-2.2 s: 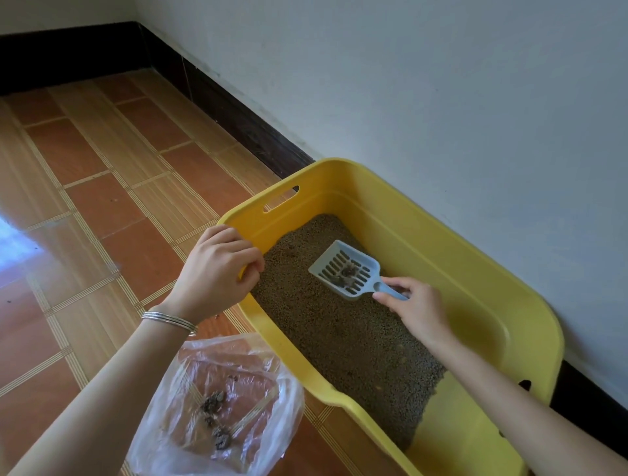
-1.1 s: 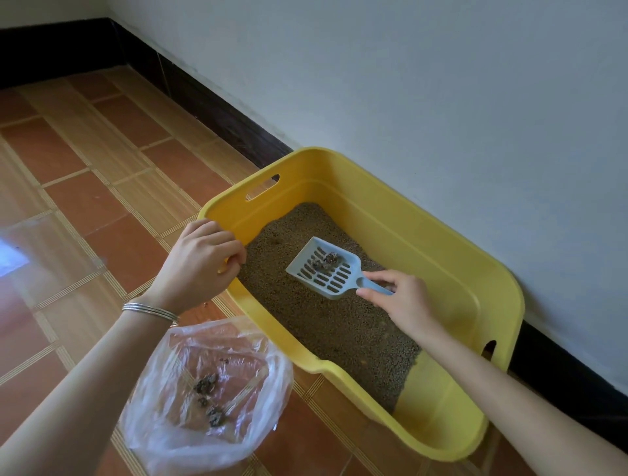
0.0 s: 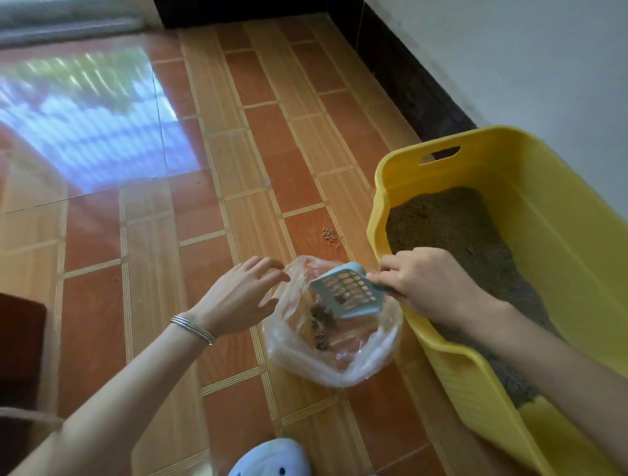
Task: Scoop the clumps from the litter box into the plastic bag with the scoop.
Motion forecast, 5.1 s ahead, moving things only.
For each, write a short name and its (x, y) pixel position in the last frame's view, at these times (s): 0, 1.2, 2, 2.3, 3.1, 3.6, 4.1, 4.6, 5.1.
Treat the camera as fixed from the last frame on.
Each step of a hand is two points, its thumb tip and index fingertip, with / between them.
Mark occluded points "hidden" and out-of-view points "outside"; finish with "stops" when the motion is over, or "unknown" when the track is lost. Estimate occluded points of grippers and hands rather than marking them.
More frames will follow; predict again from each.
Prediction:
light blue slotted litter scoop: (353, 290) (564, 347) (445, 259) (435, 246) (437, 223) (457, 234) (442, 288) (416, 249) (415, 247)
left hand: (277, 303)/(287, 281) (408, 246)/(411, 234) (396, 201)/(384, 212) (395, 200)/(383, 211) (396, 199)/(385, 211) (393, 205)/(383, 210) stops
right hand: (387, 291)/(383, 289) (597, 361)/(596, 348) (451, 262)/(457, 257) (440, 248)/(448, 245) (447, 245)/(455, 239) (471, 262)/(479, 251) (462, 307)/(466, 293) (423, 262)/(429, 256) (422, 262)/(428, 254)

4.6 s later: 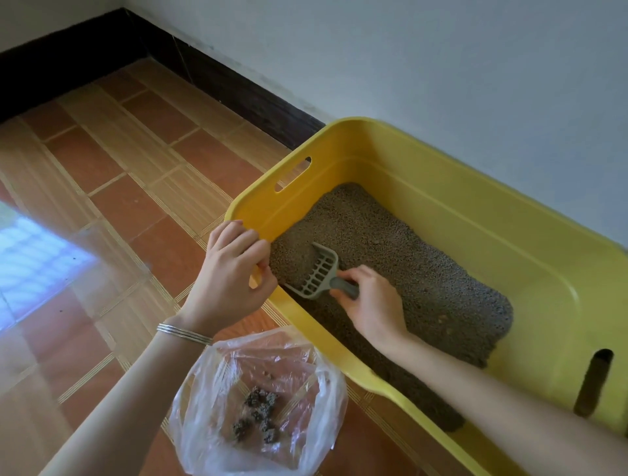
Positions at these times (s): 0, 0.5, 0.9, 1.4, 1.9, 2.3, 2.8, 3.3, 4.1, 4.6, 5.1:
light blue slotted litter scoop: (320, 275) (319, 273) (325, 255) (351, 268) (315, 265) (313, 263) (357, 273) (369, 286) (351, 249) (413, 279) (361, 244)
left hand: (264, 257)/(258, 267) (265, 256)/(259, 266) (265, 257)/(258, 266) (263, 257)/(258, 265) (260, 260)/(257, 266) (260, 260)/(257, 267) (262, 261)/(259, 268) (273, 285)/(254, 258) (276, 277)/(254, 260) (274, 249)/(253, 262) (261, 243)/(249, 264)
right hand: (331, 287)/(336, 275) (331, 286)/(335, 273) (343, 277)/(348, 260) (378, 275)/(376, 257) (338, 279)/(337, 264) (336, 279)/(337, 263) (383, 288)/(384, 272) (395, 301)/(396, 286) (374, 272)/(377, 256) (438, 290)/(440, 277) (369, 246)/(373, 238)

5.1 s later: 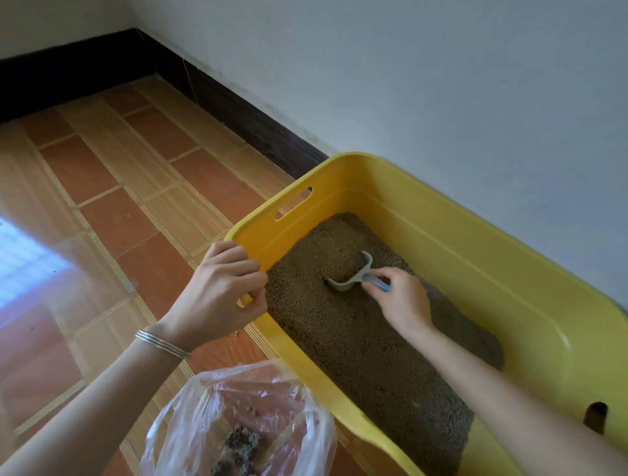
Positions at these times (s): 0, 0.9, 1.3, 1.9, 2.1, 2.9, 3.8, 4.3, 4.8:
light blue slotted litter scoop: (355, 275) (382, 264) (391, 268) (383, 291) (372, 298) (266, 406) (303, 375) (429, 400) (430, 426)
left hand: (256, 271)/(242, 292) (263, 279)/(250, 292) (261, 284)/(251, 295) (261, 302)/(259, 304) (255, 322)/(265, 310) (181, 460)/(185, 418) (197, 441)/(202, 403) (335, 410)/(348, 373) (333, 407)/(340, 381)
right hand: (364, 278)/(368, 270) (412, 289)/(414, 269) (428, 299)/(427, 274) (422, 319)/(419, 293) (416, 325)/(412, 300) (288, 389)/(270, 366) (347, 382)/(331, 352) (465, 419)/(460, 383) (453, 450)/(450, 406)

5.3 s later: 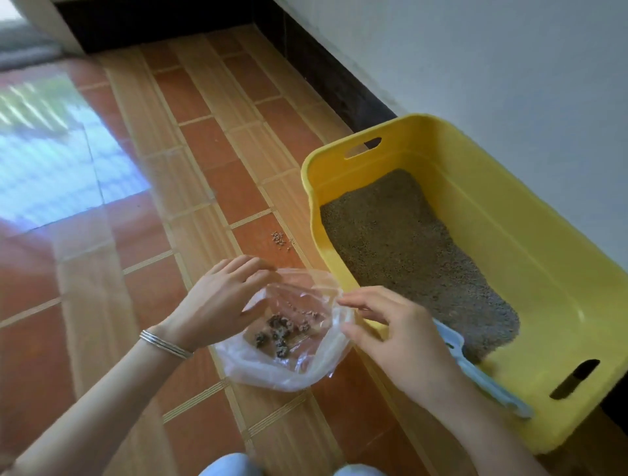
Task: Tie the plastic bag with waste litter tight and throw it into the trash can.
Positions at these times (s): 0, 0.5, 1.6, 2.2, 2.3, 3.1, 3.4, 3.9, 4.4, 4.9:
translucent plastic bag: (285, 330) (279, 328) (238, 307) (247, 301) (245, 299) (250, 299) (249, 288) (250, 306) (261, 314) (264, 314)
left hand: (272, 299)/(279, 281) (233, 313)/(235, 270) (192, 244)/(193, 248) (158, 235)/(160, 245) (157, 235)/(160, 245) (181, 244)/(192, 241) (188, 243)/(200, 238) (223, 253)/(232, 244) (239, 253)/(265, 254) (269, 270)/(270, 260)
right hand: (340, 322)/(329, 297) (329, 338)/(306, 327) (284, 293)/(287, 277) (350, 276)/(328, 267) (357, 263)/(330, 261) (322, 238)/(317, 233) (314, 215)/(316, 225) (293, 235)/(285, 218) (295, 266)/(303, 254) (275, 281)/(283, 266)

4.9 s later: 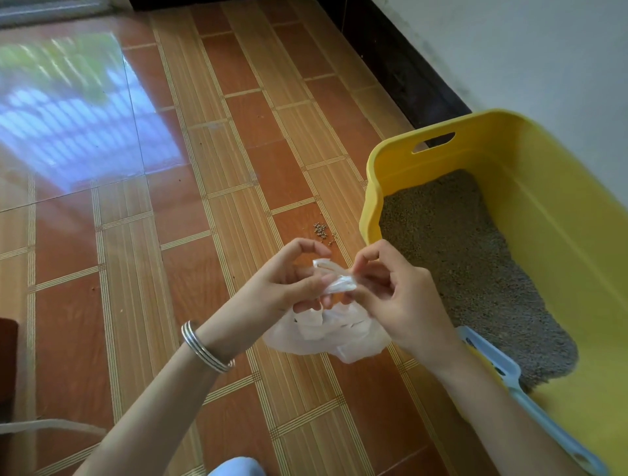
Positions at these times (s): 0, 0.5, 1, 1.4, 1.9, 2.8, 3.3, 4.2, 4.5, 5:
translucent plastic bag: (327, 324) (331, 324) (336, 328) (323, 325) (326, 324) (308, 312) (307, 308) hidden hidden hidden
left hand: (337, 275)/(334, 262) (341, 272)/(334, 268) (343, 312)/(339, 305) (316, 271)/(341, 267) (329, 275)/(322, 275) (244, 249)/(243, 249) (307, 262)/(307, 253) unknown
right hand: (338, 287)/(351, 273) (352, 287)/(352, 286) (344, 297)/(363, 291) (350, 281)/(365, 288) (350, 287)/(364, 285) (353, 301)/(357, 296) (297, 272)/(297, 253) unknown

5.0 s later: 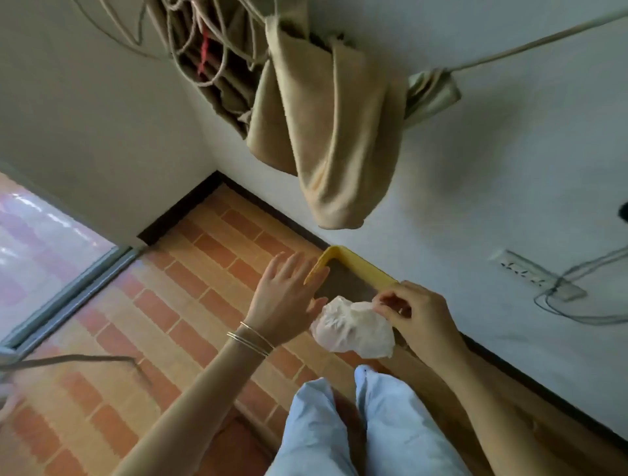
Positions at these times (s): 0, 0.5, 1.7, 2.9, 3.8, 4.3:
translucent plastic bag: (352, 328) (575, 439) outside hidden hidden hidden
left hand: (323, 301)/(322, 272) (510, 373)/(507, 347) outside unknown
right hand: (371, 310)/(372, 303) (610, 436)/(607, 432) unknown

